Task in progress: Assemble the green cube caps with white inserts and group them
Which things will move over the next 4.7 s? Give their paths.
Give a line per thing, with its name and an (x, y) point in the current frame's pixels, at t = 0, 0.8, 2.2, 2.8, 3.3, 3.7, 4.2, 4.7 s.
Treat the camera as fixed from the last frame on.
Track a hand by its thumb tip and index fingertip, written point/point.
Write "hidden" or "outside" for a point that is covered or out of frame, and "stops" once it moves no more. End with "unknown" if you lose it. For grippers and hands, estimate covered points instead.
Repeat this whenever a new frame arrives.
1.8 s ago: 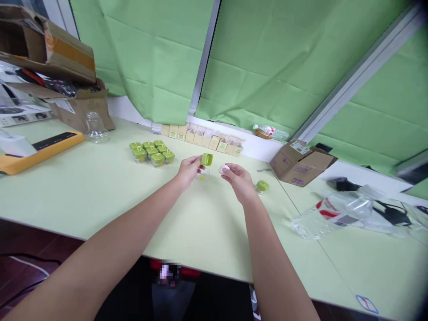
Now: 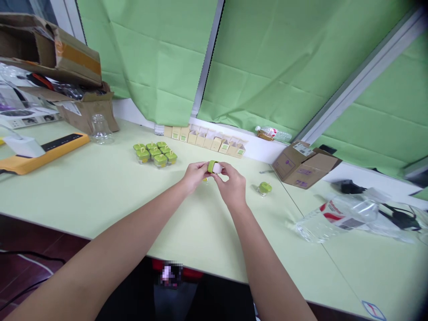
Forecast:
green cube cap: (211, 167) (211, 165) (214, 179) (211, 180) (206, 184) (146, 170) (149, 159) (148, 159)
small clear cube base: (205, 180) (205, 180) (213, 186) (189, 183) (166, 180) (148, 177) (148, 171) (149, 165)
green cube cap: (265, 187) (265, 187) (265, 187) (265, 187) (265, 187) (265, 187) (265, 187) (244, 181)
small clear cube base: (263, 193) (263, 193) (263, 193) (263, 193) (263, 193) (263, 193) (263, 193) (242, 186)
left hand: (214, 163)/(215, 165) (214, 162)/(216, 164) (216, 192)/(217, 181) (217, 189)/(218, 176) (212, 191)/(213, 189) (154, 173)/(154, 168) (155, 161)/(152, 150) (215, 180)/(225, 175)
right hand: (215, 174)/(217, 164) (221, 168)/(220, 165) (216, 173)/(214, 175) (212, 177)/(211, 178) (219, 173)/(222, 177) (217, 174)/(220, 178) (241, 169)/(244, 169) (245, 177)/(243, 176)

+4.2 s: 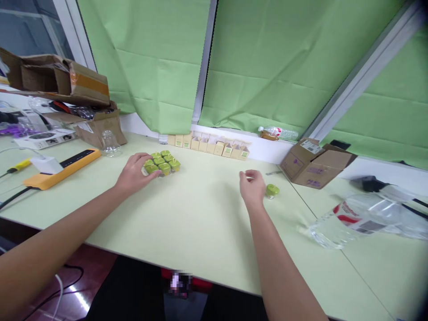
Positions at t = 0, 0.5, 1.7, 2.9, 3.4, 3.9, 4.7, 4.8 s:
green cube cap: (272, 190) (248, 184) (212, 186) (218, 177) (223, 177) (222, 188) stops
white insert: hidden hidden hidden (220, 181) (223, 181) (225, 185) (228, 191) (228, 191)
small clear cube base: (270, 195) (246, 190) (212, 191) hidden hidden hidden hidden hidden
left hand: (158, 169)/(155, 159) (217, 185)/(227, 179) (216, 199)/(219, 171) (217, 182)/(219, 170) (224, 190)/(214, 191) (223, 181)/(210, 181) (206, 178)/(212, 180) (205, 180)/(208, 183)
right hand: (243, 172)/(247, 172) (249, 180)/(247, 179) (215, 179)/(216, 180) (221, 174)/(219, 175) (223, 174)/(223, 175) (222, 182)/(227, 188) unknown

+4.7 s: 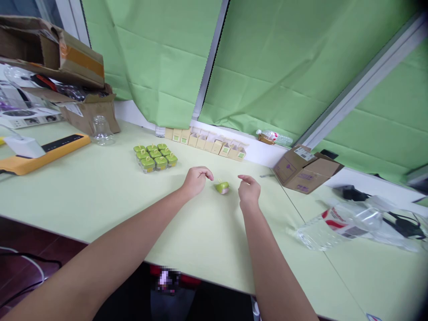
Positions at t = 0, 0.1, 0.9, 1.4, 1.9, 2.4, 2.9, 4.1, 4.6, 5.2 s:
green cube cap: (222, 187) (222, 187) (217, 184) (214, 182) (215, 180) (216, 179) (217, 177) (210, 182) stops
white insert: (225, 191) (225, 191) (222, 183) (220, 177) (222, 178) (224, 178) (226, 179) (223, 182) stops
left hand: (205, 176)/(211, 179) (203, 178)/(206, 182) (215, 190)/(225, 175) (215, 184)/(225, 169) (216, 183)/(228, 171) (217, 184)/(229, 173) (222, 185)/(220, 175) (207, 163)/(196, 168) (206, 167)/(208, 166) (201, 157)/(196, 153)

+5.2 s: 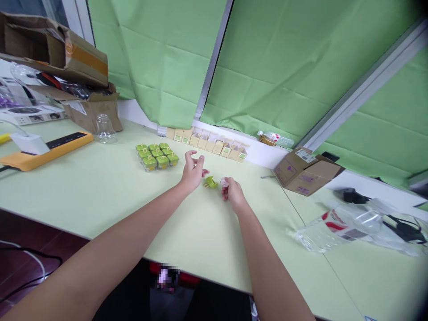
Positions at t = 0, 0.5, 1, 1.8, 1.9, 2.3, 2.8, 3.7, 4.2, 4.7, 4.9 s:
green cube cap: (211, 182) (211, 182) (211, 182) (211, 182) (211, 182) (211, 182) (210, 181) (218, 179) (214, 173) stops
left hand: (203, 157)/(198, 153) (213, 165)/(213, 171) (218, 166)/(199, 172) (217, 178)/(221, 176) (217, 177)/(217, 175) (210, 167)/(197, 173) (211, 189)/(211, 181) (219, 185)/(223, 176) (219, 181)/(218, 169) stops
right hand: (226, 179)/(222, 183) (226, 179)/(222, 184) (226, 178)/(222, 182) (225, 177)/(223, 178) (225, 178)/(225, 180) (220, 185)/(222, 180) (214, 183)/(210, 185) (221, 178)/(220, 180) (233, 175)/(235, 174) (229, 173)/(231, 173) (225, 173)/(230, 175)

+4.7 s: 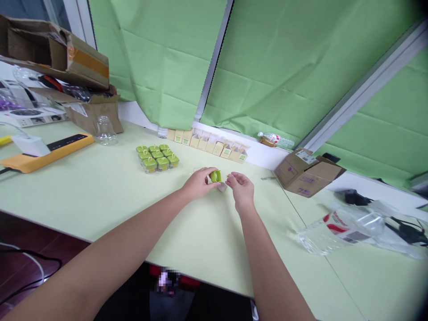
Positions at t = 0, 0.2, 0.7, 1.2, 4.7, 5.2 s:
right hand: (229, 175)/(231, 174) (225, 174)/(230, 176) (221, 178)/(220, 176) (220, 181)/(217, 179) unknown

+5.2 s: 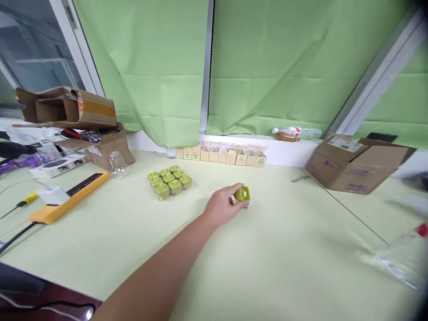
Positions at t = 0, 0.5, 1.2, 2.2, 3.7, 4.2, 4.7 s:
green cube cap: (243, 193) (237, 187) (240, 189) (241, 189) (228, 189) (238, 190) (232, 185)
left hand: (248, 202)/(245, 186) (243, 197)/(240, 180) (242, 197)/(243, 180) (239, 190)/(238, 189) (238, 185)/(237, 187) (238, 183)/(238, 189) (231, 180)/(232, 185)

